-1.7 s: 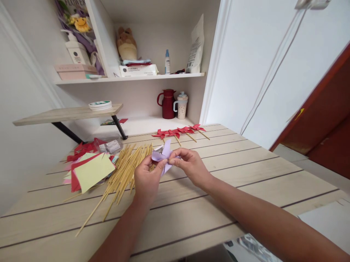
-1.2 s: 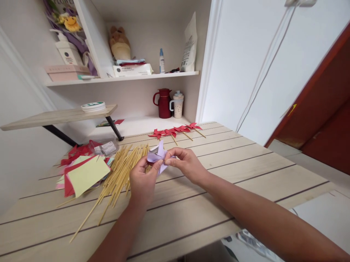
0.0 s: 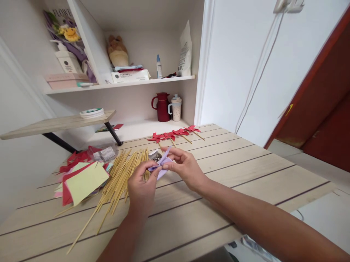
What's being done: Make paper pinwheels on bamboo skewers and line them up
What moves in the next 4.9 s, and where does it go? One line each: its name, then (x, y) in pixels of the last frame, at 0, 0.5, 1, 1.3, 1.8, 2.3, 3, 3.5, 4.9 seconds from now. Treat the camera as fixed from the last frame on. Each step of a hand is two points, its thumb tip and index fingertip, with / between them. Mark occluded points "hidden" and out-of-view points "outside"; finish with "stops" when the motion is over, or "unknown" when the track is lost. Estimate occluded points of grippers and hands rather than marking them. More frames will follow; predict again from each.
purple paper pinwheel: (161, 164) (160, 168) (165, 173) (164, 175) (166, 177) (166, 178) (166, 179) (163, 168) (142, 159)
left hand: (159, 167)/(157, 166) (158, 169)/(159, 167) (153, 172)/(161, 168) (153, 173)/(161, 170) (154, 173)/(161, 171) (155, 174)/(163, 173) (156, 175)/(164, 174) (159, 169)/(161, 169) (141, 160)/(139, 162)
right hand: (163, 167)/(162, 148) (162, 167)/(164, 164) (167, 166)/(165, 168) (168, 167)/(163, 170) (171, 169)/(164, 172) (170, 170)/(164, 170) (173, 168)/(166, 172) (168, 163)/(165, 166) (158, 191)/(151, 186)

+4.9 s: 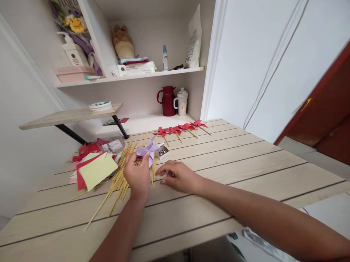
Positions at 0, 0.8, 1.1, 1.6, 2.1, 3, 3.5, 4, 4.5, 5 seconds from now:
right hand: (164, 182)/(158, 177) (169, 158)/(166, 160) (166, 169)/(162, 170) (165, 173)/(157, 175) (167, 177)/(163, 181) (167, 181)/(163, 183) (167, 182)/(163, 179) (166, 180)/(162, 181) (167, 181)/(165, 181) (166, 181)/(164, 183)

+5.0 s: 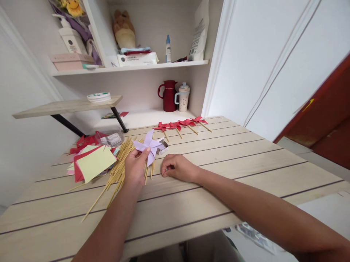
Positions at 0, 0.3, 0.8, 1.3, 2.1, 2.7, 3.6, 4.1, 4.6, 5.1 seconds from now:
purple paper pinwheel: (148, 146) (148, 146) (148, 147) (163, 151) (164, 152) (165, 152) stops
left hand: (153, 148)/(149, 146) (152, 148)/(148, 147) (152, 148)/(148, 146) (163, 152)/(159, 151) (164, 152)/(161, 152) (165, 153)/(163, 153) (164, 152)/(163, 151) stops
right hand: (165, 175)/(163, 177) (164, 174)/(163, 174) (166, 162)/(167, 163) (172, 148)/(172, 148) (171, 152)/(171, 154) (170, 151)/(172, 155) (170, 150)/(172, 150) (169, 149)/(168, 137) (169, 150)/(169, 149) (170, 149)/(170, 149)

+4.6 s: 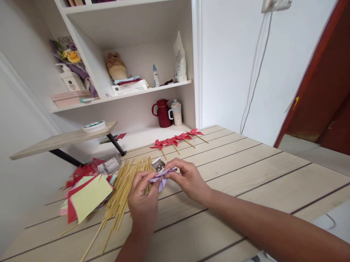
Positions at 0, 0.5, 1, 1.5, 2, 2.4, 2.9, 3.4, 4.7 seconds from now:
right hand: (164, 174)/(163, 173) (165, 172)/(165, 173) (165, 172)/(165, 172) (165, 172)/(163, 171) (165, 172)/(163, 171) (164, 172)/(164, 170) (164, 171)/(167, 170) (165, 171)/(170, 170) (166, 170)/(169, 164)

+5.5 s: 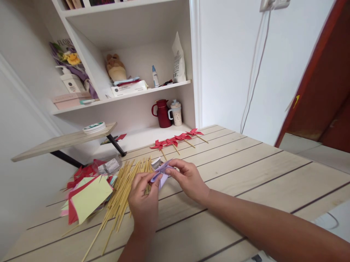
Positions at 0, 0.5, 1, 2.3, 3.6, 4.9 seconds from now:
purple paper pinwheel: (162, 172) (164, 178) (169, 185) (169, 187) (172, 191) (166, 175)
left hand: (159, 176)/(158, 176) (158, 180)/(160, 178) (156, 187)/(165, 183) (156, 185)/(162, 184) (157, 191)/(168, 189) (163, 179)/(163, 178)
right hand: (166, 170)/(163, 170) (165, 174)/(164, 173) (170, 177)/(166, 179) (171, 177)/(166, 182) (171, 184)/(170, 185) (166, 180)/(168, 175)

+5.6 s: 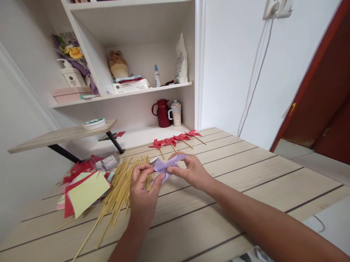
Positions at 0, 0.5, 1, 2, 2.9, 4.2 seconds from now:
purple paper pinwheel: (166, 167) (166, 182) (166, 184) (169, 164) (168, 166) (170, 163)
left hand: (162, 173)/(159, 172) (159, 181)/(161, 178) (157, 182)/(162, 180) (101, 171)/(104, 165) (131, 179)/(130, 182) (90, 192)/(94, 176)
right hand: (167, 170)/(169, 169) (172, 176)/(167, 178) (171, 180)/(165, 180) (173, 163)/(173, 163) (171, 168)/(171, 165) (173, 164)/(173, 162)

